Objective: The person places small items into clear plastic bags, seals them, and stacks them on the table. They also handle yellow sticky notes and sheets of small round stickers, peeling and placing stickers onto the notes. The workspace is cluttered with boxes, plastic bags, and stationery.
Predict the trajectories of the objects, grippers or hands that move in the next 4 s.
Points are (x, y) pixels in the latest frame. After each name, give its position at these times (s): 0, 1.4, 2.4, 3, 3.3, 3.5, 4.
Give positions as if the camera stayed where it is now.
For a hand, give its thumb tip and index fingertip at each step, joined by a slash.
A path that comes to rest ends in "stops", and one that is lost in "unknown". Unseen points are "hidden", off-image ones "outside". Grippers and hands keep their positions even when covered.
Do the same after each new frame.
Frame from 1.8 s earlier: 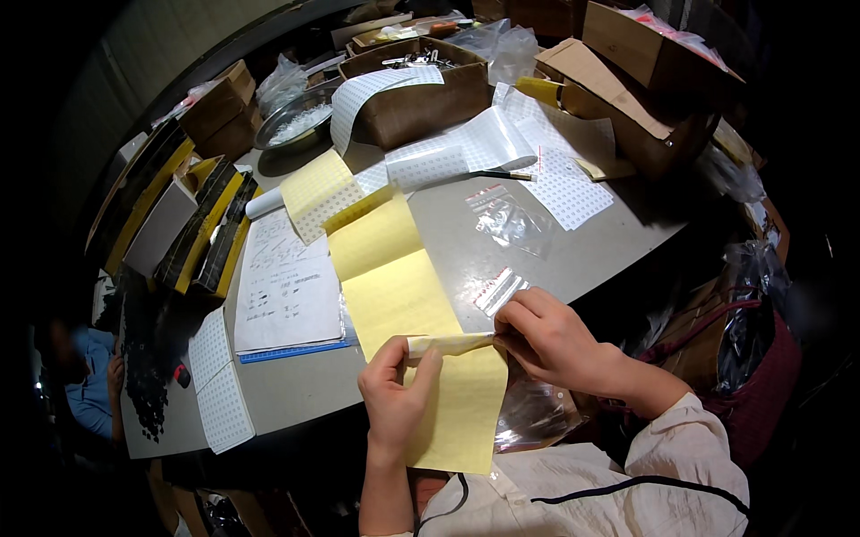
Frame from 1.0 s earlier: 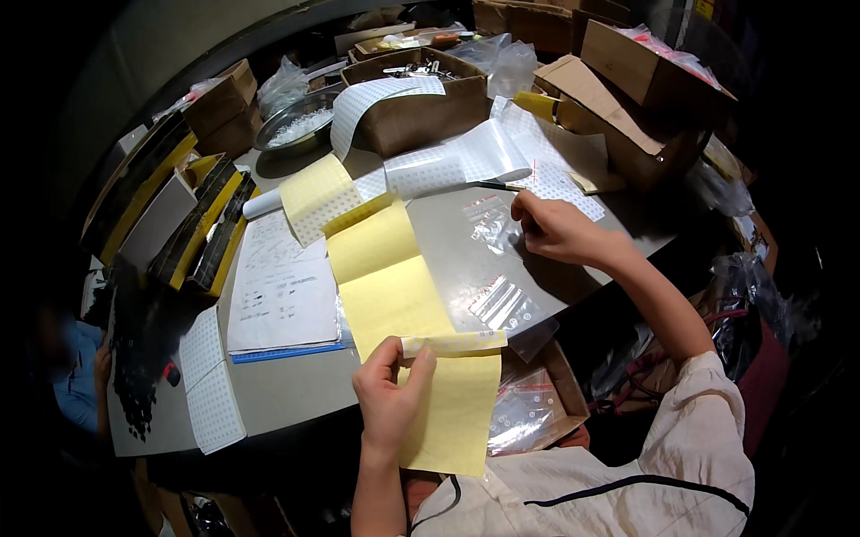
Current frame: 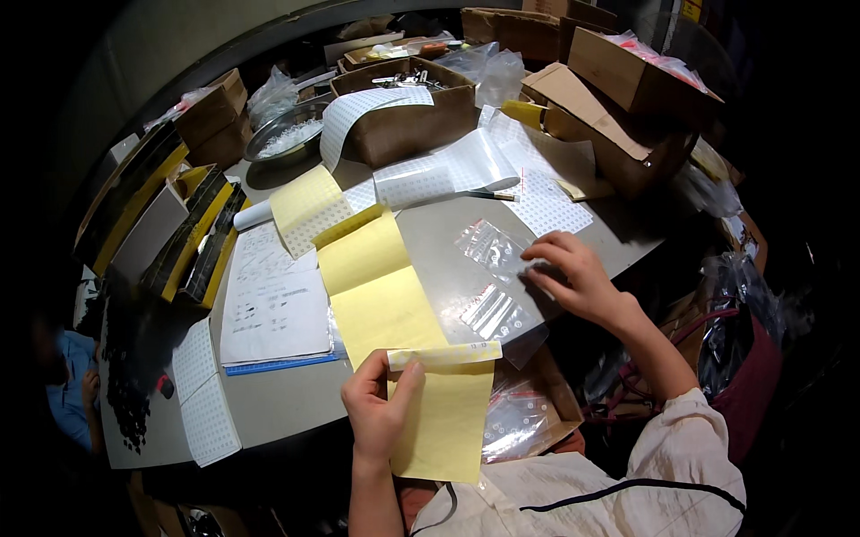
small clear zip bag: (492, 250) (492, 250) (498, 268) (503, 262) stops
right hand: (535, 275)/(528, 259) (503, 342)/(479, 325) (528, 274)/(525, 254) (480, 345)/(480, 328) (496, 349)/(481, 333) (513, 303)/(509, 292) (560, 182)/(553, 176)

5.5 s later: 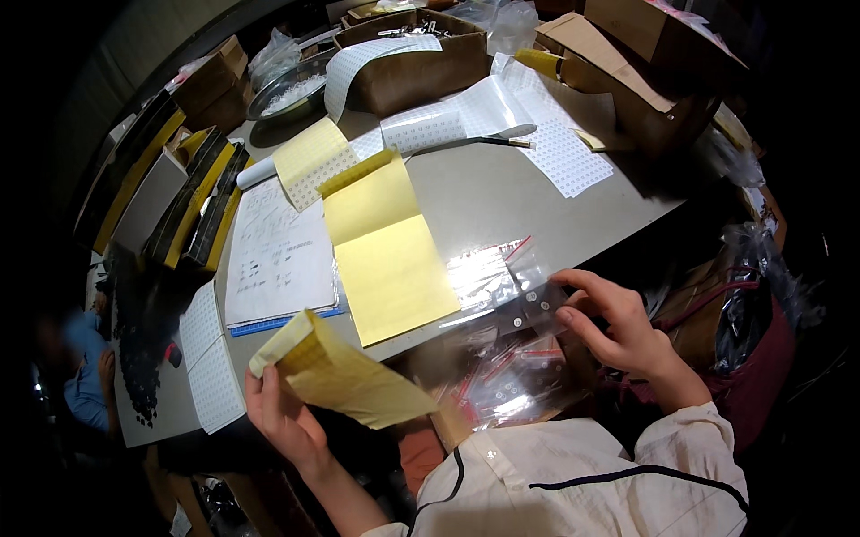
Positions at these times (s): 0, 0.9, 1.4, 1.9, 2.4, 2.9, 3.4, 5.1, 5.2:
yellow sticker backing sheet: (343, 376) (341, 349) (348, 333) (336, 329) stops
bunch of small clear zip bags: (497, 286) (508, 373) (515, 372) (509, 398) (513, 387) (507, 389) (504, 390) stops
left hand: (265, 369)/(260, 342) (290, 311)/(280, 301) (318, 308)/(306, 287) (463, 415)/(451, 369) (482, 367)/(495, 373) (489, 342)/(501, 362) (493, 328)/(506, 357) (338, 403)/(372, 391) (329, 399)/(363, 389)
right hand: (568, 312)/(559, 277) (517, 347)/(513, 314) (486, 415)/(469, 395) (506, 371)/(494, 372) (527, 388)/(519, 360) (518, 384)/(517, 374) (525, 379)/(521, 380) (511, 365)/(516, 352) (511, 366)/(515, 352)

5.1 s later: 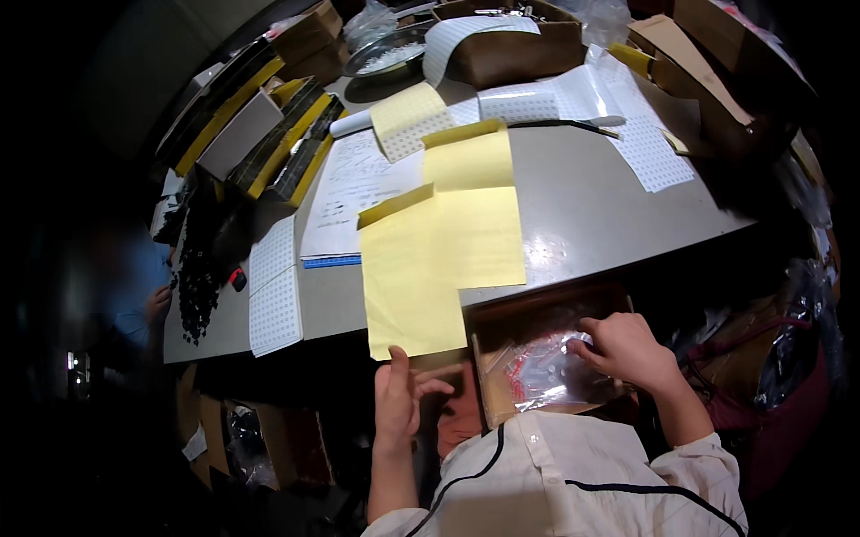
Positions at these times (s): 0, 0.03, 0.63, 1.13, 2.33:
yellow sticker backing sheet: (411, 275) (410, 276) (515, 253) (540, 262) (668, 108)
left hand: (397, 345)/(432, 343) (388, 341)/(423, 339) (470, 365)/(495, 338) (433, 309)/(458, 290) (377, 266)/(378, 245)
right hand: (570, 345)/(577, 336) (570, 346)/(576, 335) (546, 281)/(546, 239) (640, 264)/(629, 251) (642, 211)/(652, 175)

